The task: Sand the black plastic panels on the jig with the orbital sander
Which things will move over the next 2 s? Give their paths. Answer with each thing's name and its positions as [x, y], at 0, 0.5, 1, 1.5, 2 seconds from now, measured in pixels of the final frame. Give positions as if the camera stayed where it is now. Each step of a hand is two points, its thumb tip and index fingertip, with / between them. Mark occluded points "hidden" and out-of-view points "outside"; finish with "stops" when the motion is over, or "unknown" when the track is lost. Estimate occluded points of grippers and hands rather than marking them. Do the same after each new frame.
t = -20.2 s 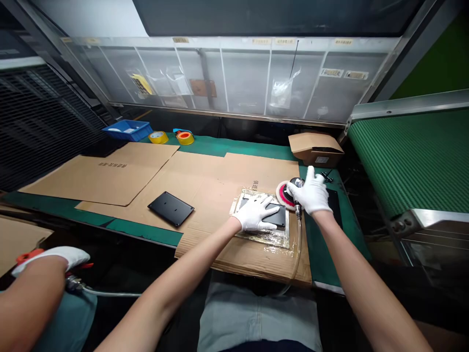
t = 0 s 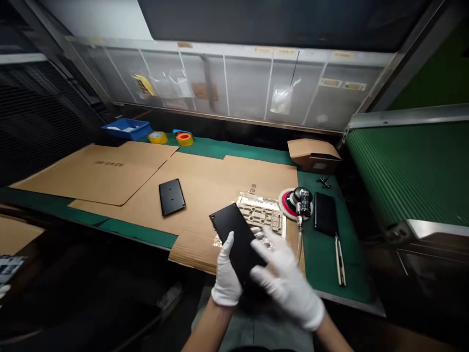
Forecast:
black plastic panel: [237, 242] [254, 278] outside outside outside
thin scraper tool: [340, 260] [351, 257] [289, 336] outside outside
left hand: [233, 235]/[256, 230] [237, 248]/[270, 252] [246, 333]/[256, 340] outside outside
right hand: [256, 267]/[255, 241] [344, 257]/[344, 250] outside/[280, 326] outside/[271, 339] outside/[271, 351]

